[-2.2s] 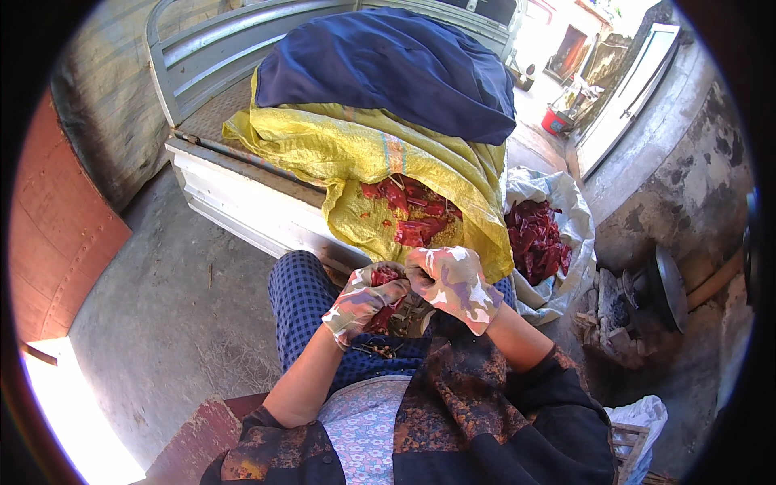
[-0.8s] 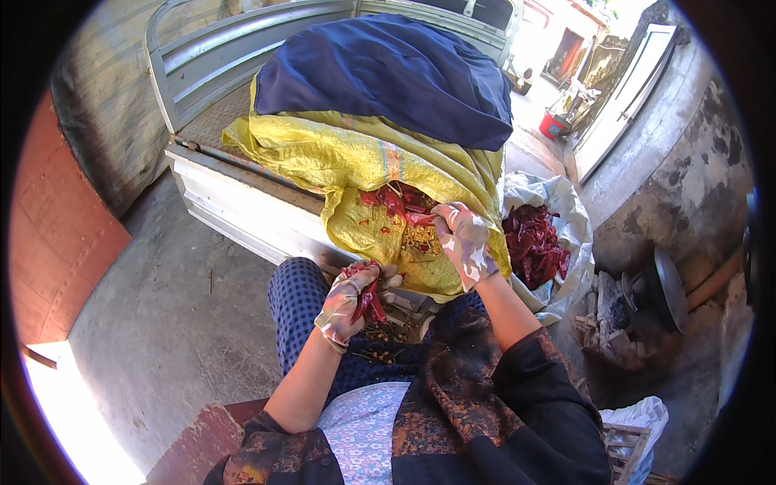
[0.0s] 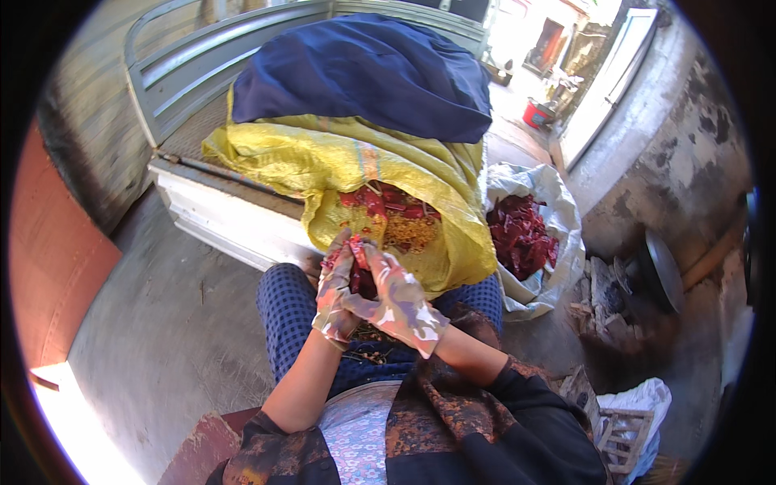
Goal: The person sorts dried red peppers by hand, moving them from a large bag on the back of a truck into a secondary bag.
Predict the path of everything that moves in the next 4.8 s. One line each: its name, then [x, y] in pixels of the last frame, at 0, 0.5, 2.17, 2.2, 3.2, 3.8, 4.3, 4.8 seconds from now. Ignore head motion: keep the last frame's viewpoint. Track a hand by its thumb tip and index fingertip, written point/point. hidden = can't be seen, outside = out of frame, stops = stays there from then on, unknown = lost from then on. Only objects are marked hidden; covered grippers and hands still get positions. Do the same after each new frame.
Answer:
handful of dried red peppers: [356, 267] [414, 249] hidden hidden hidden hidden hidden hidden
small cluster of dried red peppers: [359, 252] [414, 247] hidden hidden hidden hidden hidden hidden
bunch of dark red dried peppers: hidden hidden [376, 294] [374, 295] [377, 284] [367, 280] [354, 283] [362, 292]
left hand: [343, 248]/[350, 231] [398, 269]/[398, 239] [364, 267]/[388, 262] [367, 271]/[390, 268] [387, 295]/[393, 284] [374, 295]/[379, 288] [363, 296]/[373, 286] [370, 308]/[381, 294]
right hand: [345, 296]/[367, 246] [426, 261]/[419, 233] [400, 280]/[385, 257] [398, 285]/[383, 262] [391, 279]/[385, 272] [403, 261]/[395, 266] [423, 240]/[418, 236] [449, 208]/[446, 196]

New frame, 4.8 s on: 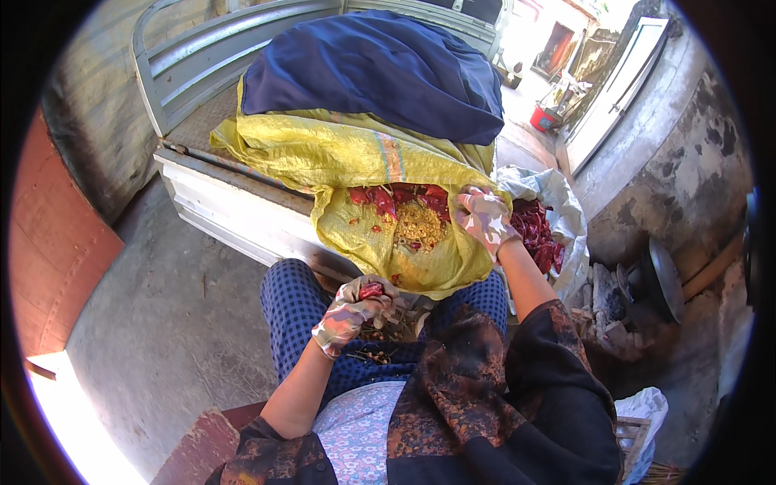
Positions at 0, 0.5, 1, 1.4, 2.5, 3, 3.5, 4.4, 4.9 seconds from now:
bunch of dark red dried peppers: [371, 291] [385, 303] [384, 301] [378, 301] [378, 289] [371, 286] [363, 283] [359, 292] [359, 292]
dried red pepper: hidden [455, 203] [452, 203] [428, 226] [384, 279] [386, 283] [381, 284] [370, 294] [374, 297]
left hand: [379, 308]/[390, 293] [394, 317]/[402, 306] [394, 314]/[401, 305] [381, 283]/[392, 282] [389, 295]/[401, 283] [386, 298]/[393, 281] [367, 299]/[384, 281] [365, 303]/[375, 289] [364, 304]/[375, 291]
right hand: [460, 210]/[458, 198] [465, 217]/[467, 209] [456, 194]/[453, 190] [441, 224]/[437, 212] [401, 282]/[397, 271] [398, 287]/[393, 276] [411, 275]/[407, 271] [384, 302]/[381, 293] [382, 298]/[380, 289]

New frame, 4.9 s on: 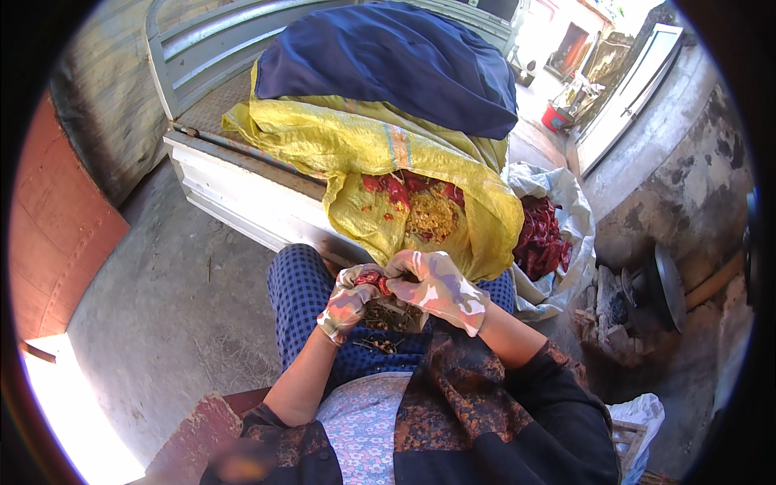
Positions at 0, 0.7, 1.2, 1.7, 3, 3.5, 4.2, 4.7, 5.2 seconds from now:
bunch of dark red dried peppers: [367, 280] [367, 279] [378, 282] [385, 282] [375, 270] [383, 273] [393, 279] [386, 280] [370, 272]
dried red pepper: hidden [449, 190] [456, 194] [451, 209] [385, 266] [392, 271] [403, 276] [400, 280] hidden
left hand: [372, 292]/[384, 280] [367, 294]/[384, 280] [386, 301]/[402, 279] [391, 279]/[403, 272] [393, 283]/[392, 263] [404, 292]/[407, 273] [408, 291]/[407, 272] [406, 297]/[408, 282] [386, 278]/[388, 272]
right hand: [392, 286]/[390, 277] [445, 214]/[436, 204] [469, 206]/[465, 189] [464, 213]/[464, 200] [402, 273]/[402, 262] [408, 280]/[404, 270] [422, 256]/[421, 259] [433, 244]/[430, 246] [450, 202]/[440, 187]

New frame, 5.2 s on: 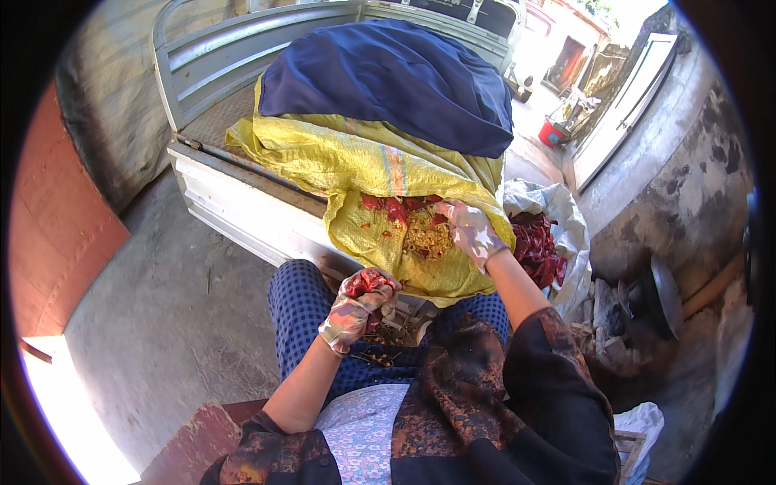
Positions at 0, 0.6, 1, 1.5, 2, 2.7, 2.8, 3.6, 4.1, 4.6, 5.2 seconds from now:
bunch of dark red dried peppers: [369, 287] [371, 285] [377, 283] [379, 285] [383, 285] [383, 288] [383, 288] [373, 286] [381, 279] [429, 287] hidden
dried red pepper: [440, 217] [433, 237] [400, 273] [397, 281] [393, 282] [402, 287] [402, 287] hidden hidden hidden hidden
left hand: [383, 293]/[386, 288] [385, 279]/[390, 277] [389, 276]/[394, 265] [392, 291]/[396, 272] [398, 304]/[404, 279] [395, 306]/[397, 287] [396, 306]/[396, 284] [383, 286]/[388, 274] [392, 296]/[395, 271] [431, 322]/[434, 265] [402, 295]/[410, 267]
right hand: [446, 220]/[436, 205] [439, 245]/[437, 227] [399, 304]/[393, 301] [409, 287]/[412, 273] [407, 293]/[406, 282] [414, 276]/[415, 276] [414, 273]/[415, 274] [400, 305]/[410, 271] [385, 325]/[388, 267] [430, 295]/[439, 260] [463, 233]/[463, 236]

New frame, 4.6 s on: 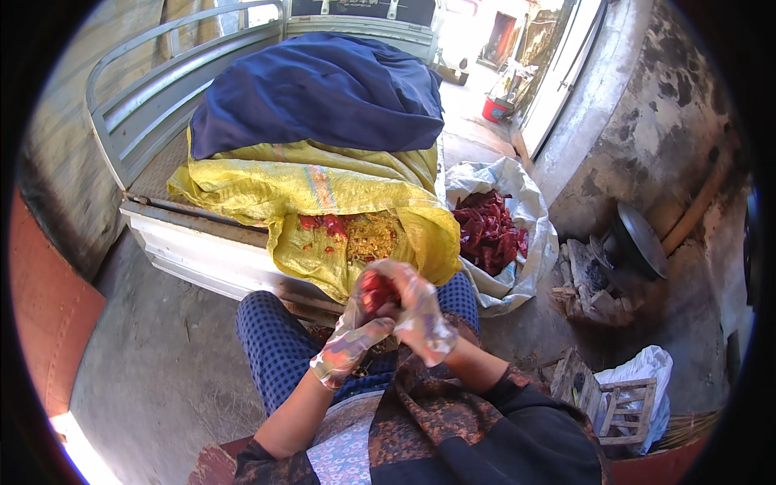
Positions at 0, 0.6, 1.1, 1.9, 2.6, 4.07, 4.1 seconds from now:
few bright red dried peppers: hidden hidden hidden [362, 224] [364, 256] [338, 291] [338, 290]
left hand: [384, 329]/[380, 270] [354, 307]/[361, 276] [354, 314]/[368, 295] [342, 308]/[354, 291] [342, 286]/[350, 267] [344, 293]/[350, 279] [345, 293]/[351, 279]
right hand: [381, 301]/[381, 266] [407, 231]/[409, 234] [337, 222]/[330, 188] [373, 218]/[373, 210] [371, 263]/[368, 257] [478, 194]/[481, 185] [480, 196]/[483, 187]

